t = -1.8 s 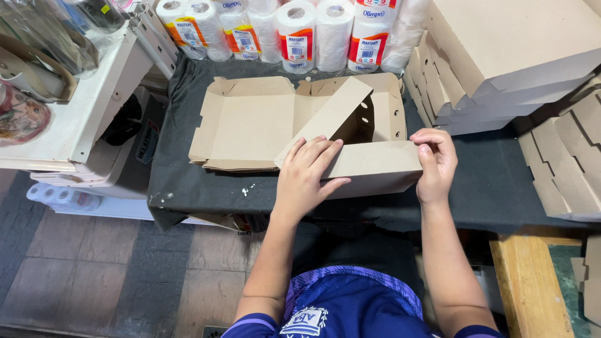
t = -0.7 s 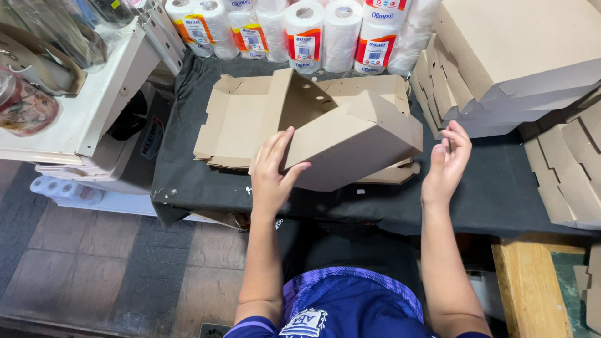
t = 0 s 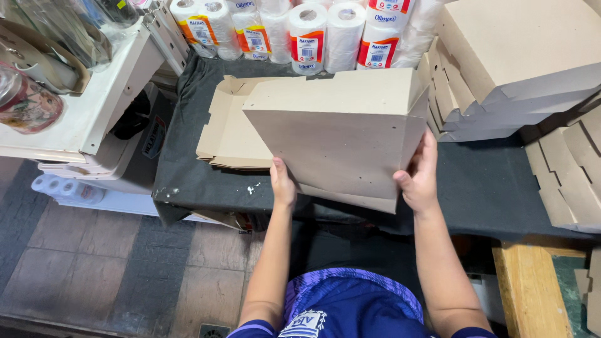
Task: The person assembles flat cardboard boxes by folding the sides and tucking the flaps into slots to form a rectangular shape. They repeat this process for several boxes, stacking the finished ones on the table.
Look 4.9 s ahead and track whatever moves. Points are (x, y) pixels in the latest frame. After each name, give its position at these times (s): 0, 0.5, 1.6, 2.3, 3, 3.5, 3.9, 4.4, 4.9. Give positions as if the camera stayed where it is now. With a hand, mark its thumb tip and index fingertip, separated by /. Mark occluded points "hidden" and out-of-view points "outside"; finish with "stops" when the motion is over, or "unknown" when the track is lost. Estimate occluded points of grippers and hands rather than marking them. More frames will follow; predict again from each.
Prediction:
brown cardboard pizza box: (338, 141) (341, 146) (319, 164) (331, 170) (337, 160) (367, 151) (381, 157) (389, 163) (392, 172)
left hand: (268, 162)/(288, 153) (282, 153)/(262, 136) (290, 185)/(243, 156) (295, 213)/(282, 176) (293, 169)/(269, 136) (313, 167)/(290, 140) (334, 182)/(323, 163) (338, 185)/(327, 160) (344, 184)/(333, 169)
right hand: (397, 177)/(422, 121) (364, 179)/(392, 127) (337, 205)/(323, 166) (333, 211)/(319, 174) (361, 189)/(365, 146) (406, 169)/(430, 137) (419, 177)/(451, 150) (434, 194)/(444, 174) (435, 200)/(445, 185)

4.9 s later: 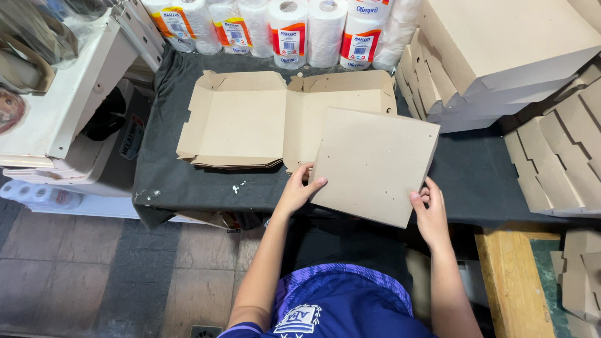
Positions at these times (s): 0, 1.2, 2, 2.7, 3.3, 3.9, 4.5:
brown cardboard pizza box: (375, 166) (392, 178) (379, 183) (391, 140) (452, 50) (510, 30) (528, 25)
left hand: (327, 180)/(317, 166) (337, 214)/(321, 153) (326, 191)/(307, 148) (313, 178)/(306, 157) (393, 97)/(362, 77) (470, 68)/(436, 38) (464, 80)/(461, 35)
right hand: (417, 193)/(426, 177) (402, 207)/(416, 184) (396, 206)/(422, 178) (460, 195)/(507, 164) (457, 202)/(484, 167) (447, 203)/(464, 172) (438, 207)/(454, 178)

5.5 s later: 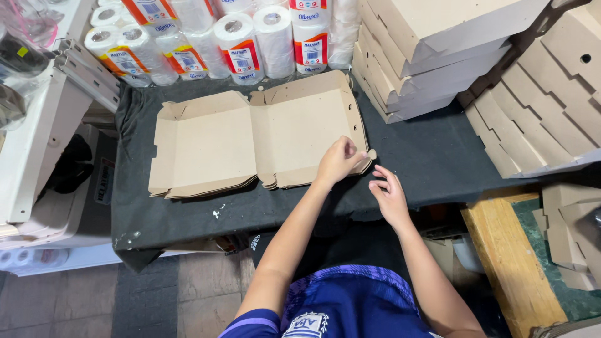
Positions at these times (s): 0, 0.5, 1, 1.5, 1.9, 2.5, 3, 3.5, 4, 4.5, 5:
brown cardboard pizza box: (260, 139) (261, 139) (264, 138) (260, 140) (259, 139) (260, 138) (260, 139) (260, 139) (260, 139) (250, 132) (217, 104)
left hand: (367, 156)/(354, 149) (360, 151)/(358, 144) (341, 139)/(346, 130) (327, 152)/(329, 144) (334, 160)/(334, 150) (337, 170)/(342, 160) (337, 172)/(344, 161) (336, 172)/(343, 162) (345, 179)/(329, 154) (306, 145)/(278, 119) (272, 112)/(236, 66)
right hand: (371, 185)/(376, 166) (365, 184)/(369, 165) (360, 173)/(370, 156) (333, 173)/(336, 156) (333, 165)/(344, 160) (339, 165)/(350, 163) (339, 165)/(349, 162) (342, 164)/(351, 161) (334, 167)/(345, 161) (327, 175)/(329, 161) (329, 176)/(329, 165)

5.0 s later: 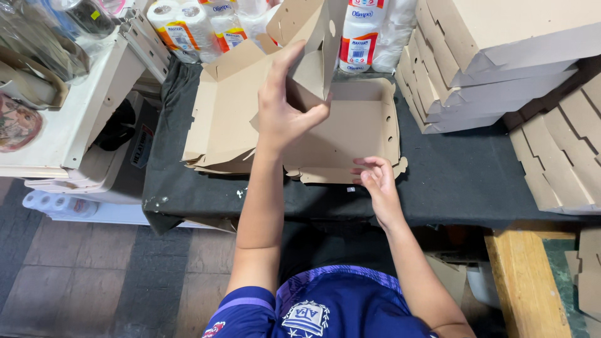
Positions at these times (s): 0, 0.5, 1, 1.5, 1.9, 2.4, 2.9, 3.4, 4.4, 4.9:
brown cardboard pizza box: (268, 84) (306, 107) (306, 147) (296, 155) (296, 156) (308, 145) (319, 137) (326, 137) (355, 141) (360, 141)
left hand: (324, 98)/(301, 47) (308, 165)/(303, 115) (287, 213)/(285, 173) (283, 215)/(279, 177) (288, 210)/(284, 171) (293, 187)/(274, 145) (298, 167)/(264, 137) (326, 166)/(318, 146) (337, 180)/(359, 155) (346, 175)/(353, 153)
right hand: (363, 173)/(365, 162) (392, 163)/(398, 151) (404, 157)/(405, 121) (373, 146)/(373, 143) (380, 148)/(363, 157) (430, 144)/(414, 146) (437, 157)/(427, 157) (466, 165)/(455, 145) (451, 171)/(449, 153) (447, 173)/(453, 155)

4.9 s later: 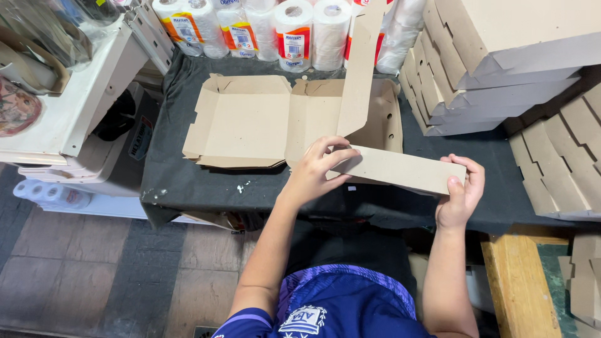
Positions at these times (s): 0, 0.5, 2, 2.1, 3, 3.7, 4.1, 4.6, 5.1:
brown cardboard pizza box: (364, 141) (372, 150) (364, 175) (364, 173) (362, 181) (357, 181) (356, 180) stops
left hand: (350, 175)/(358, 153) (384, 196)/(383, 181) (312, 132)/(298, 78) (307, 126)/(289, 80) (297, 156)/(292, 129) (291, 157)/(287, 125) (285, 164)/(287, 126) (287, 167)/(290, 121) (288, 174)/(288, 132)
right hand: (450, 176)/(456, 159) (402, 177)/(409, 164) (388, 197)/(382, 162) (388, 197)/(382, 160) (378, 212)/(373, 163) (372, 216)/(369, 161) (371, 218)/(367, 163) (352, 214)/(350, 162) (356, 207)/(352, 160)

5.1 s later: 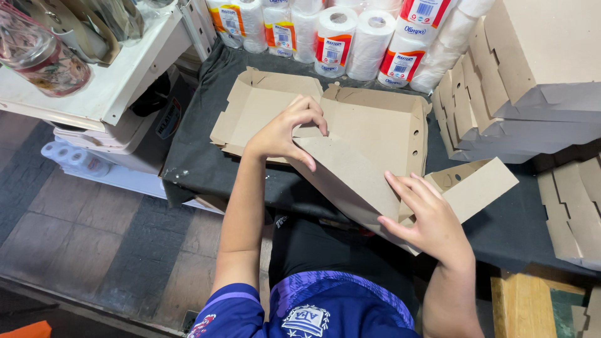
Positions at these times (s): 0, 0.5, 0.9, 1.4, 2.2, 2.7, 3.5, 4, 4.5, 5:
brown cardboard pizza box: (380, 192) (380, 194) (383, 194) (394, 194) (432, 161) (463, 133) (367, 135) (358, 146) (387, 158) (411, 167)
left hand: (318, 175)/(325, 134) (316, 178)/(324, 137) (324, 171)/(327, 118) (322, 165)/(326, 121) (335, 193)/(348, 166) (339, 201)/(337, 153) (339, 216)/(334, 174) (382, 200)/(380, 156) (389, 204)/(390, 168) (392, 207)/(394, 174)
right hand: (380, 218)/(384, 171) (381, 218)/(385, 172) (384, 218)/(390, 172) (405, 224)/(419, 175) (444, 218)/(496, 172) (501, 226)/(592, 186) (418, 166)/(420, 142) (415, 177)/(417, 153) (413, 180)/(412, 164) (423, 180)/(424, 171)

